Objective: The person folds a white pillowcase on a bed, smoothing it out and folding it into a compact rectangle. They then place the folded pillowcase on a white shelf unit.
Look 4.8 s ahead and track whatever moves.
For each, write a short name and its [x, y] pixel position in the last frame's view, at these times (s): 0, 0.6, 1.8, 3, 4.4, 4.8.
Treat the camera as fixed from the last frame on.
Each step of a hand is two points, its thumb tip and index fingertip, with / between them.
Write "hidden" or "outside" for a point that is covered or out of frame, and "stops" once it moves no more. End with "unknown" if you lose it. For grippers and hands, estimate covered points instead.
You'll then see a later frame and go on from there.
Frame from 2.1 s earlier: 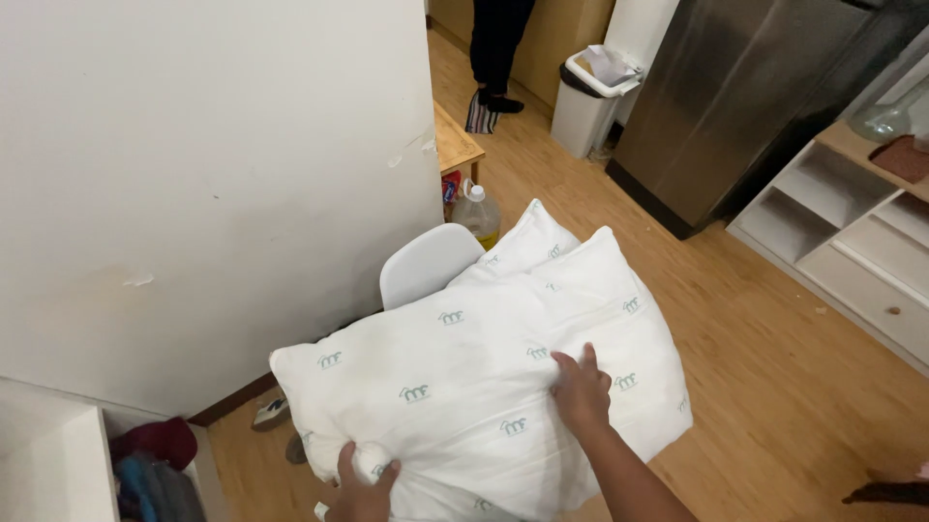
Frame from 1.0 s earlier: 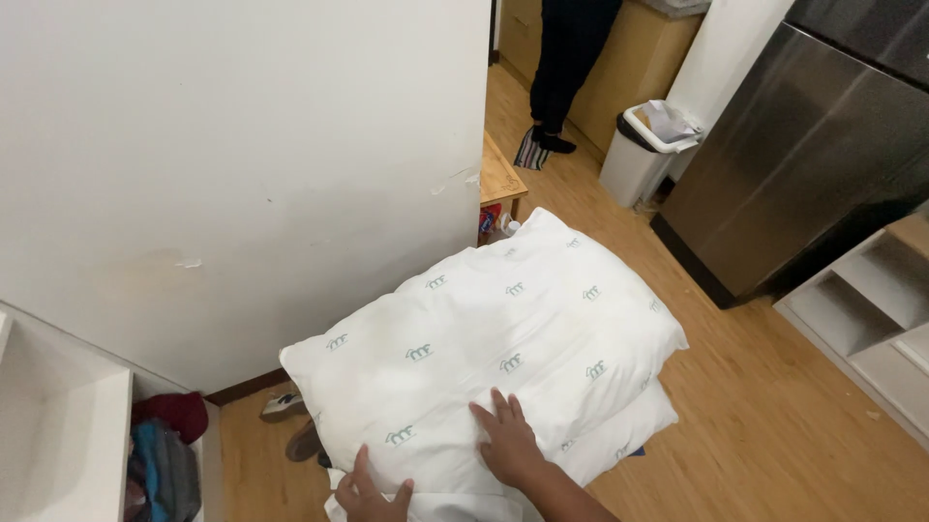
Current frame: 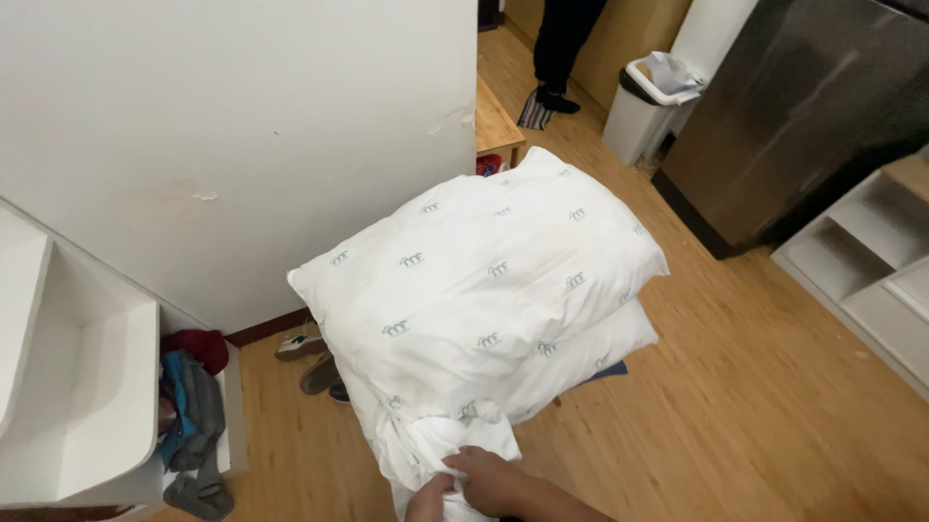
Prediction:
plain white pillowcase: [447, 457] outside outside outside outside outside
right hand: [463, 484]/[446, 465] outside/[485, 480] outside/[589, 509] [560, 508]/[556, 490] outside [606, 513]/[596, 495]

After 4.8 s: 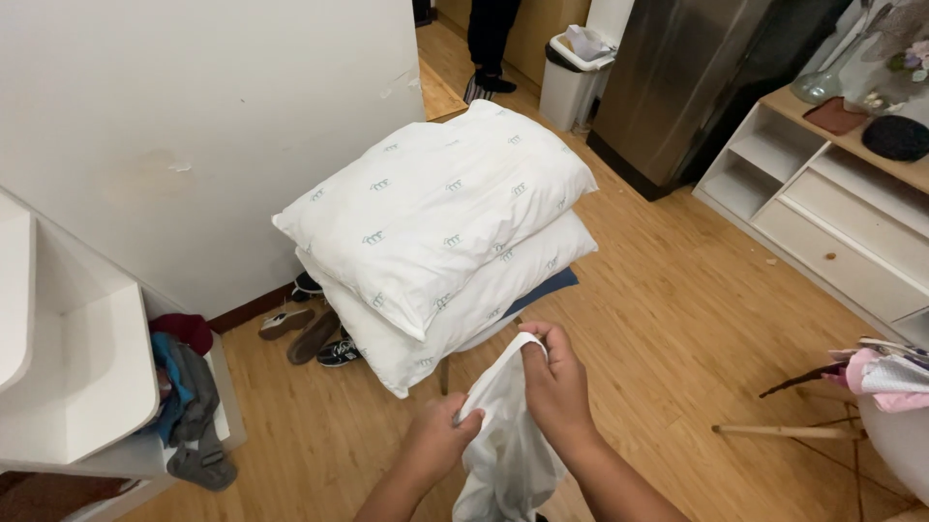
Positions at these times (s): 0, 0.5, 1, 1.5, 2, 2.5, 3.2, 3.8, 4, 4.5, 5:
plain white pillowcase: [505, 442] [486, 383] [470, 386] [452, 368] [461, 390] [460, 394] [447, 376] [455, 371] [456, 369] [485, 374] [446, 393]
left hand: [480, 411]/[470, 417] [395, 385]/[390, 379] [341, 365]/[363, 372] [318, 352]/[334, 308] [311, 394]/[308, 373] [308, 371]/[317, 354] [268, 351]/[275, 338] [279, 355]/[278, 342] [272, 359]/[267, 343] [289, 345]/[296, 326] [248, 367]/[247, 361]
right hand: [527, 341]/[520, 332] [591, 308]/[587, 296] [624, 299]/[617, 295] [594, 306]/[584, 302] [629, 307]/[624, 298] [599, 321]/[601, 309] [608, 311]/[605, 303] [629, 311]/[629, 299] [647, 304]/[647, 293] [680, 299]/[679, 292] [653, 317]/[649, 303]

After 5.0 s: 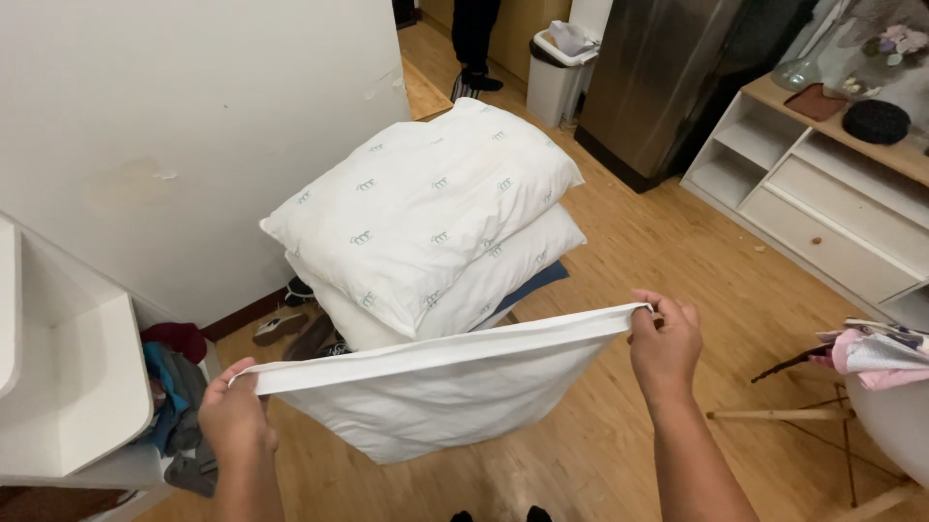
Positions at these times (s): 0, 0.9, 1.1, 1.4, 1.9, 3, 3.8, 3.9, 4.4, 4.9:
plain white pillowcase: [443, 389] [525, 444] [518, 451] [512, 468] [471, 435] [469, 461] [493, 431] [499, 431] [472, 432] [481, 439]
left hand: [247, 371]/[247, 365] [488, 400]/[485, 385] [490, 399]/[486, 378] [499, 403]/[491, 370] [475, 384]/[476, 377] [482, 381]/[480, 374] [480, 392]/[471, 382] [476, 388]/[471, 384] [457, 370]/[452, 377] [460, 376]/[463, 385]
right hand: [643, 307]/[639, 294] [503, 360]/[491, 346] [502, 361]/[490, 347] [498, 365]/[487, 352] [503, 380]/[480, 344] [483, 390]/[472, 367] [504, 352]/[500, 349] [510, 344]/[505, 343] [489, 373]/[478, 350] [499, 353]/[489, 340]

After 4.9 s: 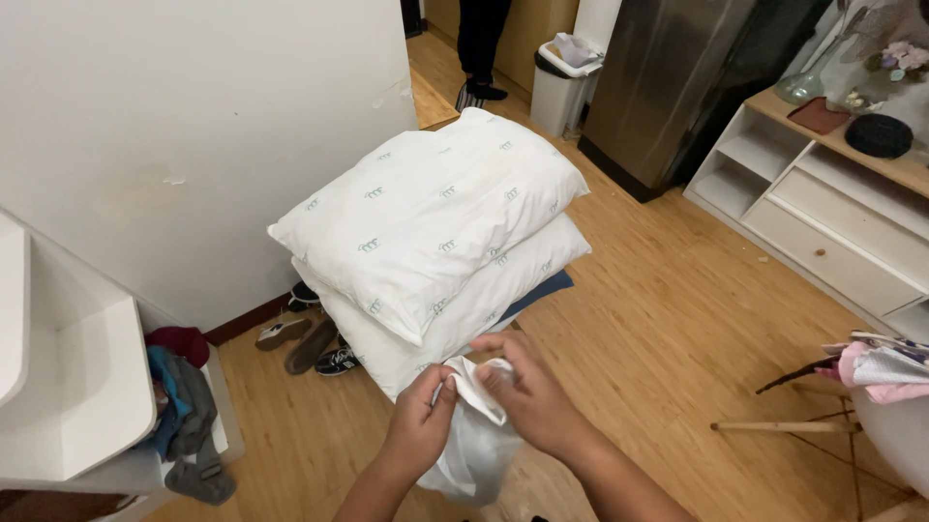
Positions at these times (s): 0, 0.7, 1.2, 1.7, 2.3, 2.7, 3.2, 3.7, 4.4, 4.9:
plain white pillowcase: [476, 442] [482, 445] [480, 445] [472, 425] [469, 408] [470, 443] [484, 404] [501, 381] [438, 385] [461, 386]
left hand: [455, 380]/[458, 388] [469, 402]/[466, 385] [459, 398]/[464, 385] [440, 391]/[444, 375] [403, 385]/[415, 369] [454, 396]/[465, 378] [428, 393]/[448, 369] [416, 382]/[425, 372] [245, 360]/[253, 348] [280, 372]/[277, 345]
right hand: [495, 356]/[485, 344] [498, 369]/[493, 359] [481, 377]/[471, 368] [482, 369]/[476, 359] [530, 328]/[528, 323] [461, 413]/[457, 358] [528, 340]/[523, 331] [532, 345]/[529, 311] [600, 311]/[592, 293] [642, 311]/[643, 304]

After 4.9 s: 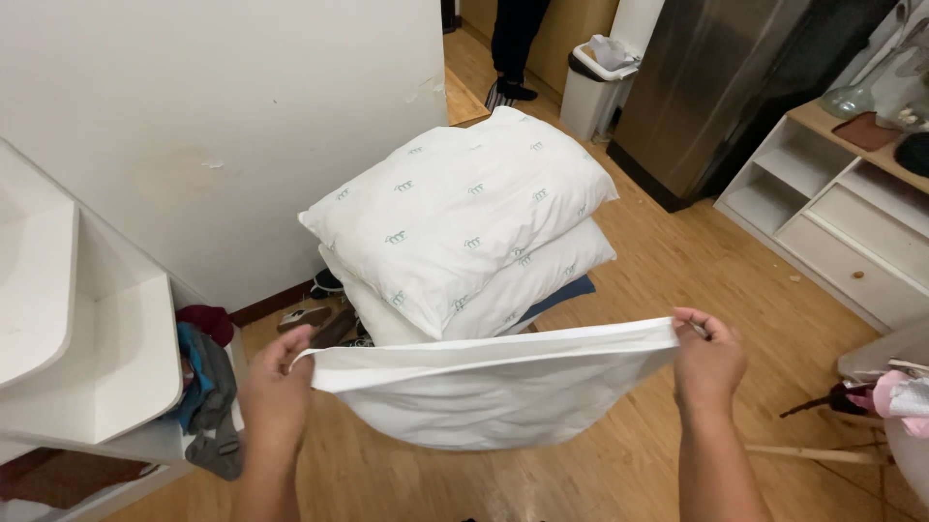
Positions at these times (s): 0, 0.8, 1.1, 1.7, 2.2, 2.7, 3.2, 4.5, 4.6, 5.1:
plain white pillowcase: [486, 384] [473, 455] [444, 473] [397, 463] outside [377, 490] [384, 517] [421, 439] [423, 435] [433, 415]
left hand: [314, 359]/[312, 332] [471, 390]/[466, 366] [425, 404]/[414, 390] [366, 512]/[354, 505] [339, 462]/[333, 438] [349, 451]/[344, 447] [376, 456]/[374, 443] [412, 421]/[408, 410] [412, 415]/[411, 406] [420, 380]/[424, 378]
right hand: [673, 321]/[675, 314] [478, 384]/[475, 376] [420, 394]/[418, 391] [394, 343]/[393, 341] [333, 418]/[335, 421] [363, 398]/[368, 396] [376, 472]/[359, 440] [414, 402]/[406, 390] [418, 394]/[410, 385] [431, 364]/[424, 355]

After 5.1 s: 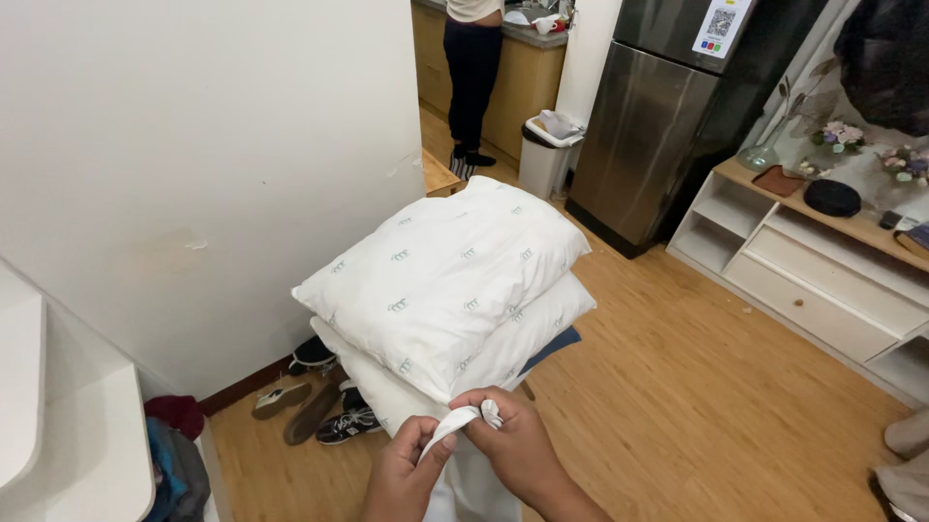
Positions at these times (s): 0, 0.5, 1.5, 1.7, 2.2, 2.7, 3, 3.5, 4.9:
plain white pillowcase: [469, 471] [426, 494] outside outside outside outside outside outside outside
left hand: [450, 437]/[451, 436] [433, 425]/[430, 416] outside outside outside outside outside outside outside
right hand: [464, 418]/[456, 410] [450, 426]/[446, 412] outside outside outside outside outside outside outside

